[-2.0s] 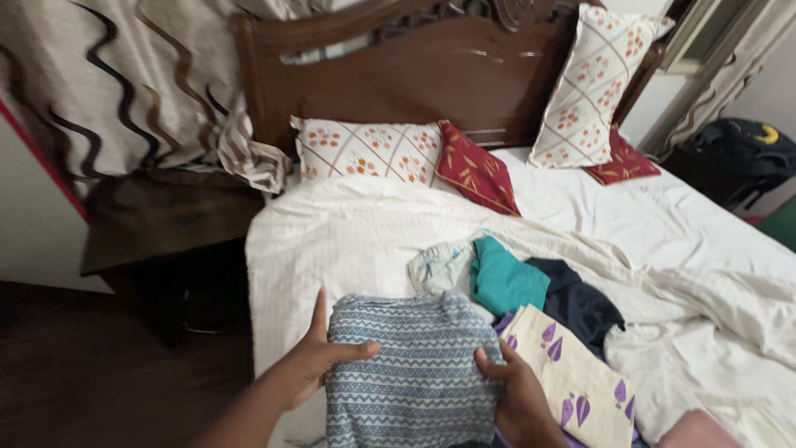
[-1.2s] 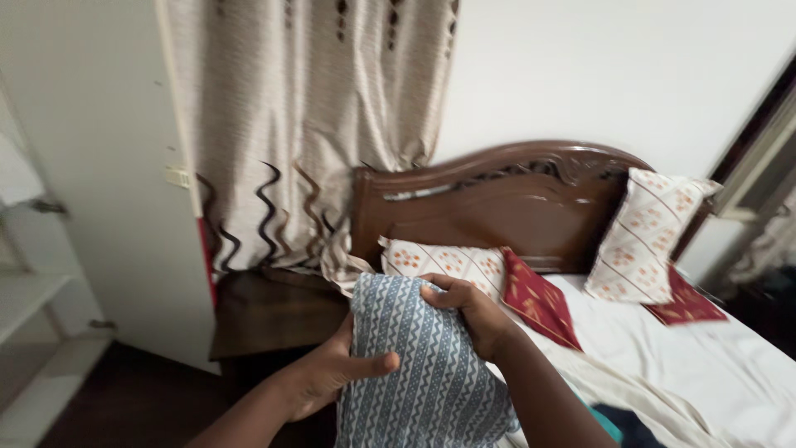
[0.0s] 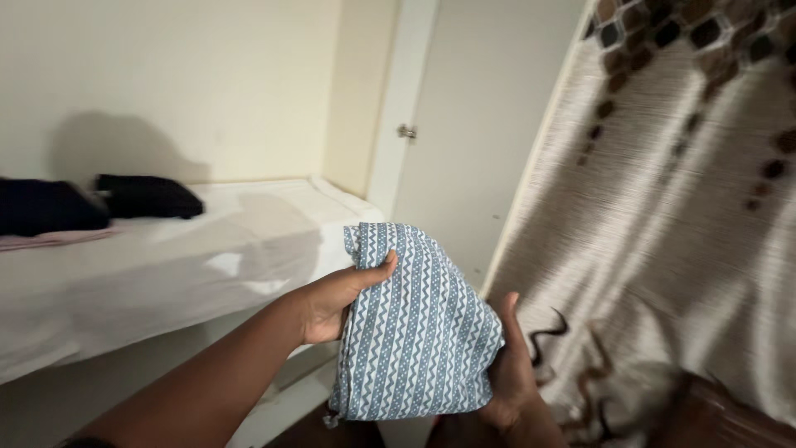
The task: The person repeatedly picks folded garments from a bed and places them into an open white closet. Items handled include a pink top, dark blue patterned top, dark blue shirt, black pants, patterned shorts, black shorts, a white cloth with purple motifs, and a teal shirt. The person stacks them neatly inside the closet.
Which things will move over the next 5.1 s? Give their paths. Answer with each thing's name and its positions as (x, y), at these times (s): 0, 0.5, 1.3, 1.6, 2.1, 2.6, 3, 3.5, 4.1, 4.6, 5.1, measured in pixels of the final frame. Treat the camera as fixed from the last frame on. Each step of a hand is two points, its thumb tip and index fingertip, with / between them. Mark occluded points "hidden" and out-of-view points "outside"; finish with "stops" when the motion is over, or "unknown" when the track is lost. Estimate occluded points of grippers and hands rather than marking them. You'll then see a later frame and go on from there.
blue and white patterned shorts: (414, 327) (302, 251) (149, 157) (135, 147) (96, 115) (54, 122) (73, 182) (75, 179) (74, 184) (82, 175) (82, 133)
left hand: (393, 255)/(407, 277) (279, 203)/(294, 231) (103, 107)/(136, 154) (130, 111)/(138, 130) (71, 74)/(89, 89) (21, 78)/(48, 100) (41, 154)/(29, 180) (68, 183)/(48, 159) (68, 150)/(58, 149) (71, 157)/(49, 152) (54, 91)/(86, 95)
right hand: (508, 296)/(444, 304) (344, 229)/(338, 244) (179, 136)/(170, 145) (152, 112)/(152, 120) (135, 110)/(142, 157) (94, 118)/(76, 142) (94, 166)/(92, 175) (99, 170)/(119, 179) (87, 156)/(93, 157) (107, 165)/(122, 170) (180, 108)/(177, 118)

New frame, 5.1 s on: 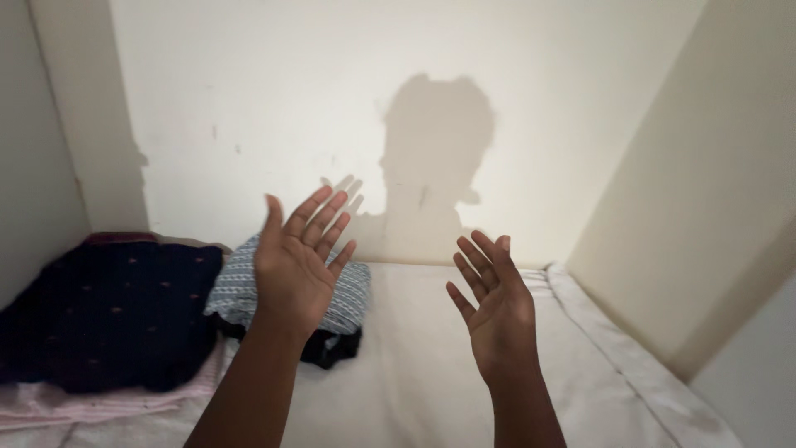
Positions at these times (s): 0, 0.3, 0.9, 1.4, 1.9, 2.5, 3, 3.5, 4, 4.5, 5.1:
left hand: (269, 202)/(327, 190) (290, 212)/(363, 189) outside unknown
right hand: (507, 245)/(474, 239) (702, 280)/(589, 247) unknown

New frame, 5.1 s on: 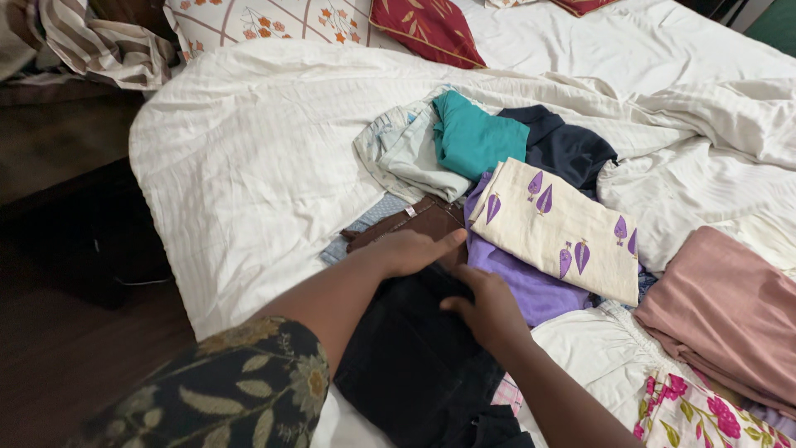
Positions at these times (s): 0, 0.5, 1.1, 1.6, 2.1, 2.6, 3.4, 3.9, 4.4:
black denim shorts: (417, 355) (427, 371) (386, 333) outside hidden hidden hidden hidden hidden
left hand: (457, 240)/(435, 255) (430, 325)/(436, 294) (390, 295)/(410, 263) unknown
right hand: (443, 304)/(455, 269) (447, 300)/(463, 281) (479, 276)/(522, 242) (486, 6)/(399, 53) unknown

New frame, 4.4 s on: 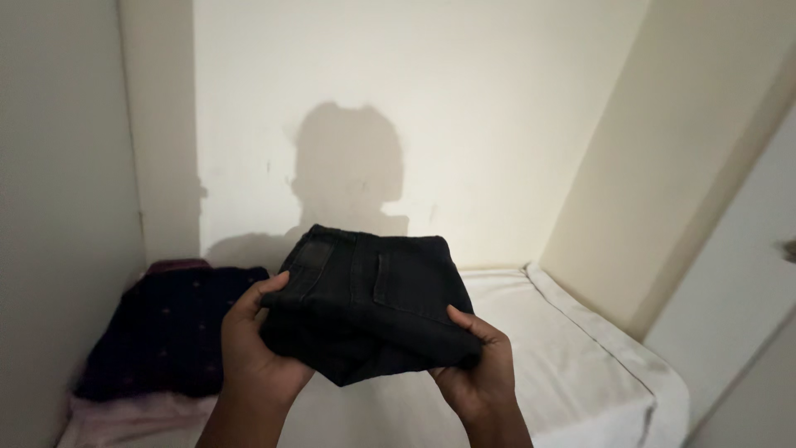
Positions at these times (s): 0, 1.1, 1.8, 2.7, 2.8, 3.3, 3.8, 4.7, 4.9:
black denim shorts: (367, 302) (321, 262) (317, 282) (338, 290) stops
left hand: (281, 275)/(310, 265) (278, 268)/(277, 250) (312, 273)/(312, 256) (317, 287)/(318, 271) (320, 287)/(319, 272) (323, 282)/(321, 268) (337, 285)/(324, 264) (413, 380)/(390, 332) (470, 426)/(450, 369)
right hand: (455, 308)/(429, 302) (368, 274)/(368, 262) (313, 276)/(319, 258) (322, 283)/(334, 269) (324, 284)/(338, 270) (327, 281)/(353, 271) (367, 308)/(401, 306) (415, 400)/(447, 345) outside/(501, 383)

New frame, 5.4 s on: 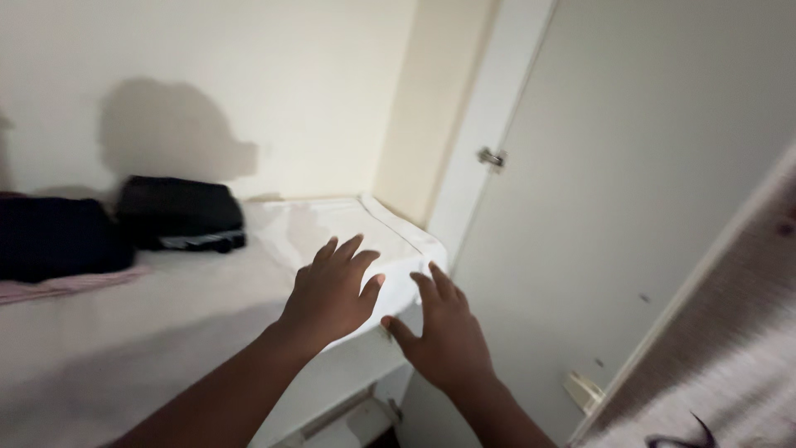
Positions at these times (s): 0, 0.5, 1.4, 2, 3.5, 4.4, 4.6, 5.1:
left hand: (379, 282)/(375, 254) (665, 406)/(646, 348) unknown
right hand: (387, 324)/(415, 271) outside/(690, 411) unknown

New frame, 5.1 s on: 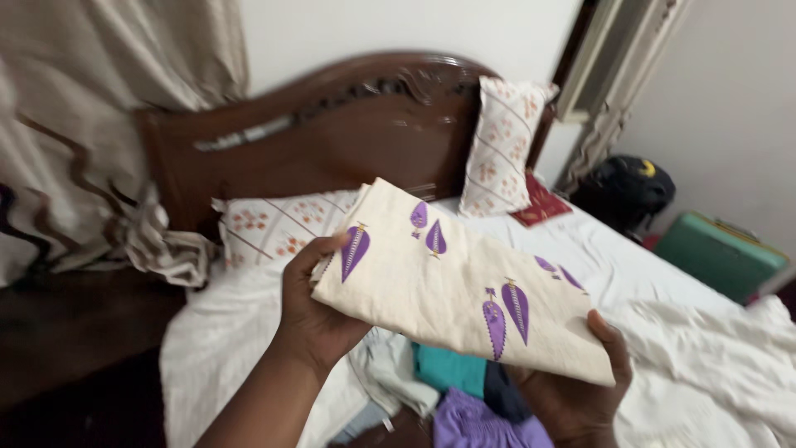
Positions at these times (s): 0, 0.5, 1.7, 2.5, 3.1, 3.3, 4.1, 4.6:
cream cloth with purple motifs: (460, 286) (239, 249) hidden hidden hidden hidden hidden hidden
left hand: (340, 236)/(381, 223) (12, 162)/(109, 166) unknown
right hand: (597, 323)/(543, 285) (429, 192)/(375, 203) outside unknown

